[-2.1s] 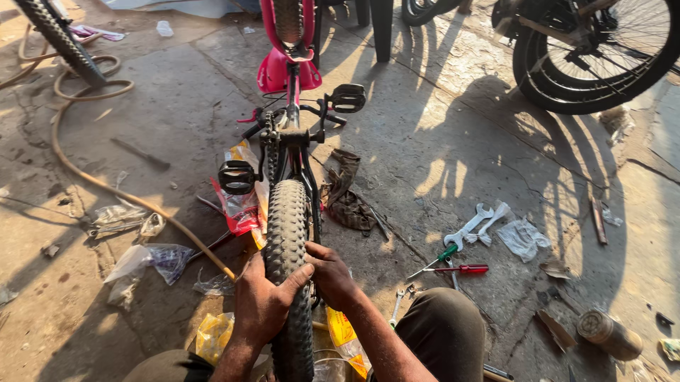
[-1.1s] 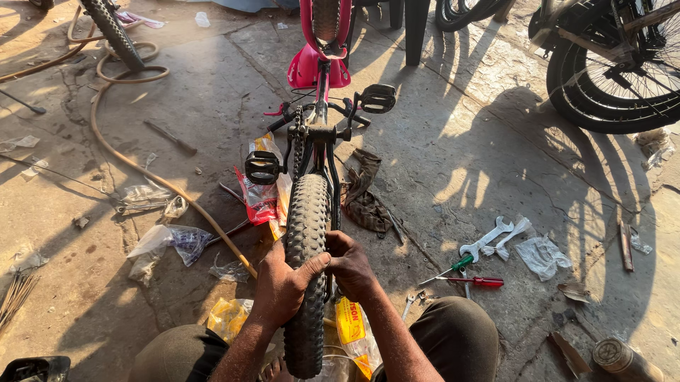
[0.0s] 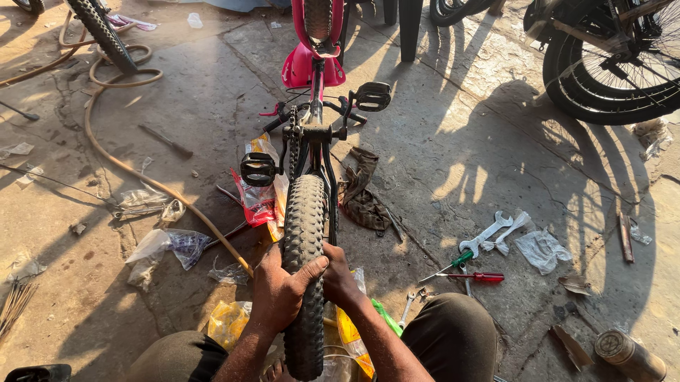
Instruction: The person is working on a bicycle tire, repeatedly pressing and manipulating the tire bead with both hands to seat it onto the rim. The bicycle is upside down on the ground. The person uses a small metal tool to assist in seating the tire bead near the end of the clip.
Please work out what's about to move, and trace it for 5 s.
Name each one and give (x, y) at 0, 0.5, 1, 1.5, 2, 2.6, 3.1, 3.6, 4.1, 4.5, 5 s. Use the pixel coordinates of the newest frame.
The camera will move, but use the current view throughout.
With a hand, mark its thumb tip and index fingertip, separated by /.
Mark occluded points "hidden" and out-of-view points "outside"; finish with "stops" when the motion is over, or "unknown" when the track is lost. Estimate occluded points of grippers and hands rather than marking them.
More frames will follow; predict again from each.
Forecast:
left hand: (322, 260)/(305, 248) (322, 256)/(303, 245) (318, 259)/(300, 251) (287, 252)/(301, 246) (291, 256)/(303, 251) (294, 252)/(315, 259) (294, 254)/(312, 258) (298, 257)/(314, 259) (301, 255)/(314, 257) (285, 245)/(305, 250) (306, 254)/(304, 254)
right hand: (301, 258)/(298, 251) (319, 256)/(319, 245) (320, 262)/(321, 245) (321, 269)/(319, 261) (321, 265)/(318, 259) (316, 269)/(314, 265) (314, 268)/(313, 263) (311, 269)/(309, 261) (315, 268)/(311, 258) (315, 267)/(310, 261) (318, 258)/(308, 248)

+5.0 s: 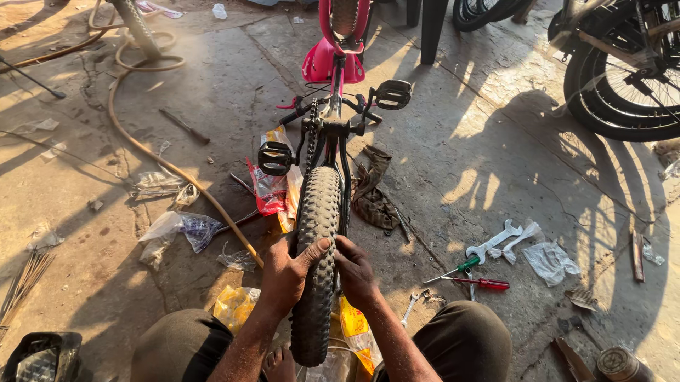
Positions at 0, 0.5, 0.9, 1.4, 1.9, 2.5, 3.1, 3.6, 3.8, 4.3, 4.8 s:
left hand: (325, 242)/(322, 244) (327, 245)/(319, 244) (324, 243)/(319, 243) (325, 245)/(317, 240) (320, 239)/(314, 238) (325, 240)/(318, 242) (323, 245)/(314, 241) (325, 243)/(320, 240) (323, 242)/(321, 237) (314, 248)/(317, 227) (326, 249)/(311, 231)
right hand: (333, 249)/(323, 239) (337, 255)/(331, 248) (329, 253)/(326, 234) (323, 257)/(313, 251) (327, 257)/(328, 245) (326, 251)/(329, 242) (323, 252)/(316, 250) (323, 255)/(319, 231) (321, 249)/(317, 238) (324, 236)/(319, 235) (320, 243)/(314, 231)

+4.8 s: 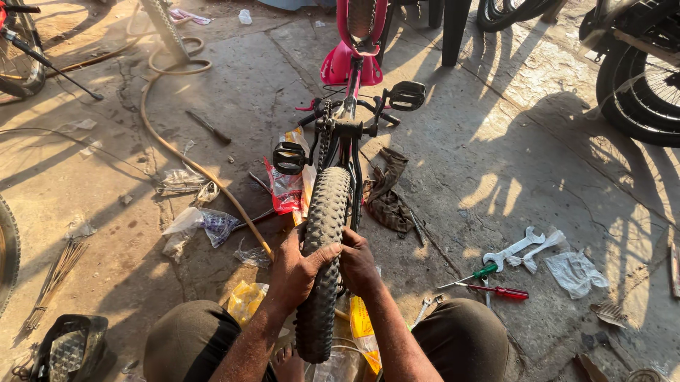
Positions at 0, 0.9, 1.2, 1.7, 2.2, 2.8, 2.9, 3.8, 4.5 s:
left hand: (334, 246)/(322, 228) (338, 246)/(322, 232) (338, 252)/(328, 233) (321, 245)/(325, 222) (341, 255)/(325, 236) stops
right hand: (331, 241)/(324, 229) (336, 246)/(334, 231) (332, 245)/(326, 229) (333, 237)/(332, 225) (343, 236)/(335, 229) (340, 241)/(339, 225) (333, 234)/(328, 227) (337, 252)/(333, 233) (335, 246)/(337, 231)

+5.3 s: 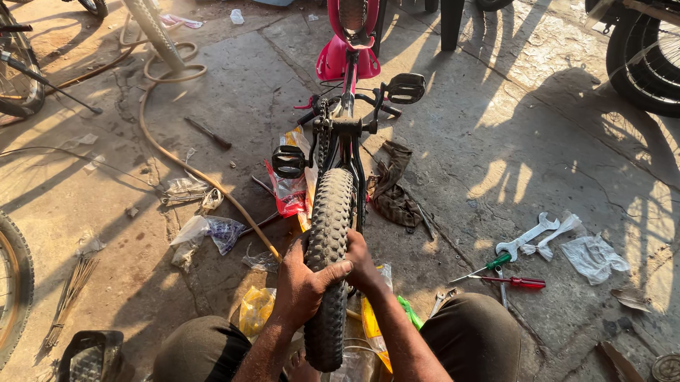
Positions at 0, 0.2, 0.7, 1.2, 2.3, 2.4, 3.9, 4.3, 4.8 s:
left hand: (347, 264)/(329, 237) (343, 262)/(329, 240) (344, 263)/(327, 239) (346, 263)/(328, 236) (344, 246)/(335, 232) (344, 250)/(334, 233) (345, 262)/(305, 220) (341, 263)/(319, 232) (341, 260)/(327, 234)
right hand: (324, 251)/(325, 236) (345, 241)/(343, 232) (341, 258)/(332, 232) (334, 238)/(325, 232) (346, 247)/(344, 232) (346, 242)/(340, 232) (336, 247)/(335, 233) (348, 250)/(337, 230) (326, 251)/(332, 222)

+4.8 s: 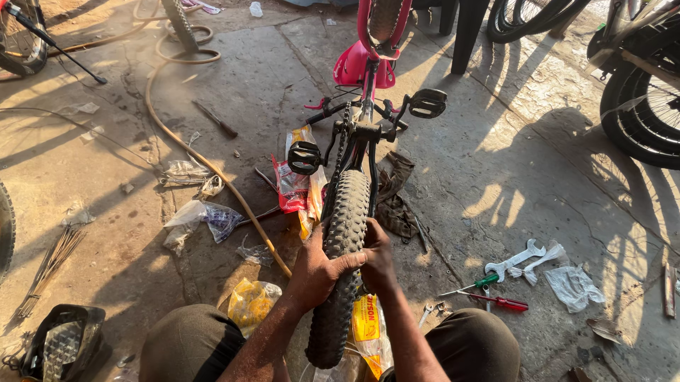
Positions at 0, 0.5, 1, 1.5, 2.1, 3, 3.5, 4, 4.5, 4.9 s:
left hand: (362, 258)/(345, 231) (346, 234)/(347, 215) (347, 249)/(341, 212) (345, 247)/(343, 212) (350, 244)/(348, 229) (355, 247)/(346, 223) (357, 248)/(349, 227) stops
right hand: (339, 248)/(347, 221) (346, 241)/(343, 231) (364, 236)/(361, 225) (355, 240)/(356, 225) (356, 232)/(349, 219) (355, 226)/(349, 214) (354, 232)/(349, 215) (349, 241)/(344, 228) (350, 225)/(349, 218) (358, 233)/(347, 222)

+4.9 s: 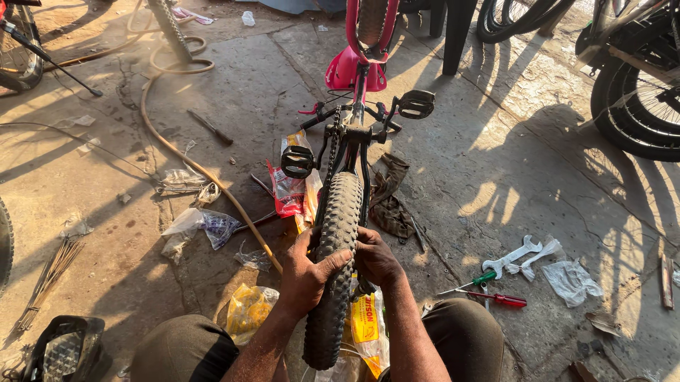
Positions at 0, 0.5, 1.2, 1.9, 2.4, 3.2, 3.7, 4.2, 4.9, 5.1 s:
left hand: (346, 252)/(335, 231) (347, 248)/(332, 231) (346, 256)/(321, 216) (348, 252)/(335, 223) (354, 253)/(330, 237) (354, 252)/(335, 236) (351, 238)/(338, 227) (348, 250)/(345, 226) (354, 254)/(330, 230) (354, 252)/(334, 234)
right hand: (348, 237)/(337, 227) (342, 229)/(338, 220) (350, 225)/(345, 214) (362, 236)/(357, 229) (344, 246)/(335, 231) (336, 252)/(333, 242) (351, 247)/(342, 239) (351, 234)/(347, 229) (344, 243)/(335, 229) (348, 243)/(340, 227)

